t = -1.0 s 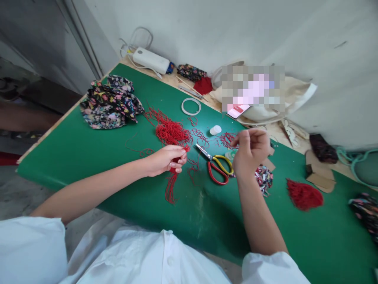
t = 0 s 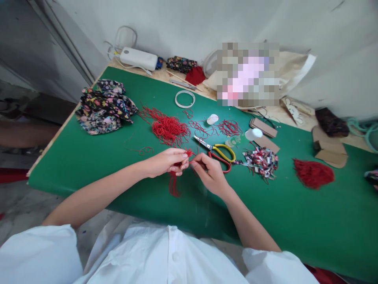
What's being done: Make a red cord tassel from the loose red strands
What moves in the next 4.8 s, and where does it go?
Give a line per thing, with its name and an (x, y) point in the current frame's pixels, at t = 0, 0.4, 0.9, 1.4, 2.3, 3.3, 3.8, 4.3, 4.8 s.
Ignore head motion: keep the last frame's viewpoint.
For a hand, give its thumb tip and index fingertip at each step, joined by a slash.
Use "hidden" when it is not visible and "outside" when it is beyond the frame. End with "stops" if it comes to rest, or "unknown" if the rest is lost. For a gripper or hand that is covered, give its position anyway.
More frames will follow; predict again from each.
bundle of red cord strands: (177, 166) (178, 167) (179, 165) (180, 170) (204, 161) (201, 160) (195, 162) (197, 163) (199, 165)
left hand: (194, 155)/(184, 164) (195, 156)/(186, 165) (191, 148)/(182, 157) (185, 141)/(176, 153) (195, 160)/(190, 170) (190, 158)/(189, 167) (190, 156)/(187, 165) (193, 160)/(188, 169) (195, 163)/(191, 172)
right hand: (191, 162)/(193, 168) (198, 160)/(195, 171) (225, 149)/(212, 137) (186, 158)/(178, 169) (225, 153)/(221, 169) (214, 152)/(217, 168) (201, 153)/(192, 153) (217, 147)/(231, 133) (200, 166)/(197, 155)

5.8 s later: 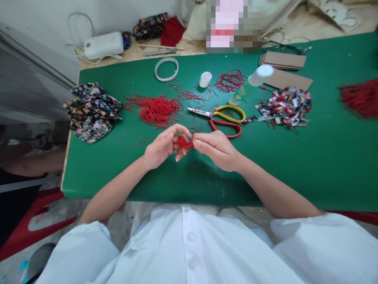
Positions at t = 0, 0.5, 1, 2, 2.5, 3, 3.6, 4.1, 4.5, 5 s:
bundle of red cord strands: (185, 143) (191, 146) (192, 143) (195, 133) (198, 133) (203, 134) (200, 131) (192, 133) (185, 133) (182, 133)
left hand: (173, 130)/(188, 137) (192, 144)/(192, 155) (192, 142)/(182, 156) (190, 132)/(189, 143) (194, 125)/(191, 136) (200, 129)/(191, 146) (197, 127)/(190, 144) (189, 124)/(179, 141) (184, 122)/(175, 139) (179, 122)/(171, 137)
right hand: (193, 141)/(204, 154) (191, 140)/(196, 155) (191, 137)/(207, 148) (201, 126)/(204, 147) (198, 113)/(204, 137) (201, 112)/(210, 133) (202, 110)/(212, 131) (198, 114)/(200, 136) (196, 120)/(195, 129) (205, 119)/(205, 119)

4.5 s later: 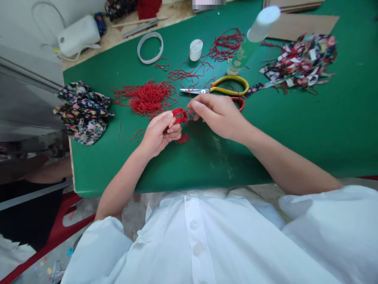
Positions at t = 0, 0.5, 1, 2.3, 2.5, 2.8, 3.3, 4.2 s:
single red tying strand: hidden hidden hidden hidden hidden hidden (195, 110) (192, 126)
left hand: (176, 106)/(169, 127) (171, 107)/(164, 125) (174, 110)/(166, 127) (176, 113)/(169, 129) (177, 113)/(169, 129) (178, 111)/(168, 129) (178, 112)/(170, 129) (178, 116)/(170, 130)
right hand: (189, 101)/(190, 112) (201, 99)/(201, 99) (201, 94)/(206, 97) (212, 90)/(210, 95) (211, 89)/(212, 95) (213, 86)/(211, 91) (199, 108)/(205, 107) (187, 120)/(192, 121)

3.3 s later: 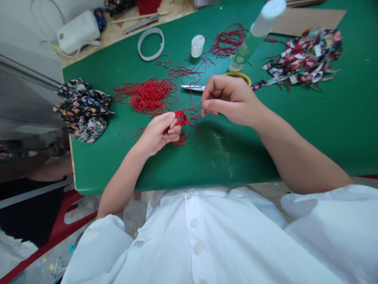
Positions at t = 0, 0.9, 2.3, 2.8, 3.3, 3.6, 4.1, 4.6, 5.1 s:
single red tying strand: (197, 107) (193, 123) (193, 128) (194, 130) (194, 131) (193, 129) (194, 124) (194, 123) (193, 119)
right hand: (201, 105)/(207, 104) (188, 118)/(193, 119) (190, 125)/(183, 120) (186, 131)/(193, 130) (188, 136)/(184, 127) (187, 133)/(193, 130) (188, 127)/(199, 127) (190, 120)/(200, 126) (190, 113)/(200, 122)

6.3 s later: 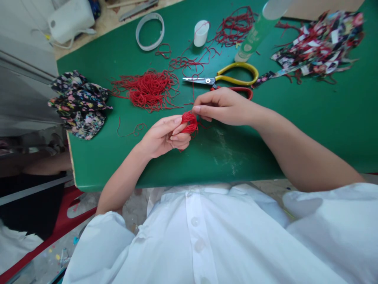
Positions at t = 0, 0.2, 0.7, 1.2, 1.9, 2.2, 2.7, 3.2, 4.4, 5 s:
bundle of red cord strands: (189, 122) (189, 122) (190, 123) (190, 123) (189, 123) (188, 124) (186, 138) (185, 138) (181, 134) (174, 124)
single red tying strand: (195, 113) (195, 113) (195, 112) (199, 104) (209, 103) (211, 100) (193, 123) (194, 118) (215, 106) (248, 59)
left hand: (185, 111)/(172, 132) (186, 113)/(174, 133) (187, 114)/(174, 133) (187, 112)/(173, 133) (186, 112)/(171, 132) (185, 112)/(169, 132) (180, 130)/(160, 143) (180, 131)/(160, 143) (176, 129)/(157, 141) (155, 95)/(156, 127)
right hand: (192, 110)/(200, 119) (192, 111)/(200, 118) (192, 108)/(199, 117) (198, 93)/(209, 105) (220, 64)/(231, 88) (234, 48)/(241, 78) (194, 118)/(191, 117) (199, 114)/(206, 124) (241, 59)/(243, 86) (265, 46)/(257, 41)

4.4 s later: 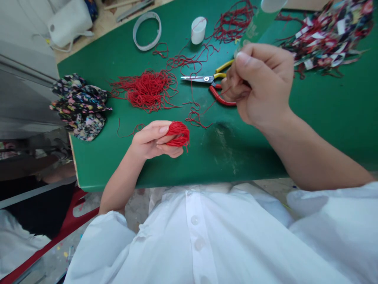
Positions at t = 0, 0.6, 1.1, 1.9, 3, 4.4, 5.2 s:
bundle of red cord strands: (178, 134) (171, 124) (179, 122) (188, 130) (184, 129) (182, 129) (177, 129)
single red tying strand: (211, 105) (243, 56) (229, 76) (214, 91) (203, 124) (198, 128) (193, 131)
left hand: (172, 129)/(154, 141) (152, 95)/(154, 128) (160, 104)/(158, 130) (184, 122)/(170, 136) (174, 113)/(166, 135) (169, 108)/(163, 135) (157, 102)/(157, 133)
right hand: (235, 57)/(239, 84) (260, 42)/(250, 37) (230, 81)/(222, 55) (203, 119)/(216, 113) (210, 124)/(225, 118) (212, 131)/(222, 135) (196, 130)/(200, 125)

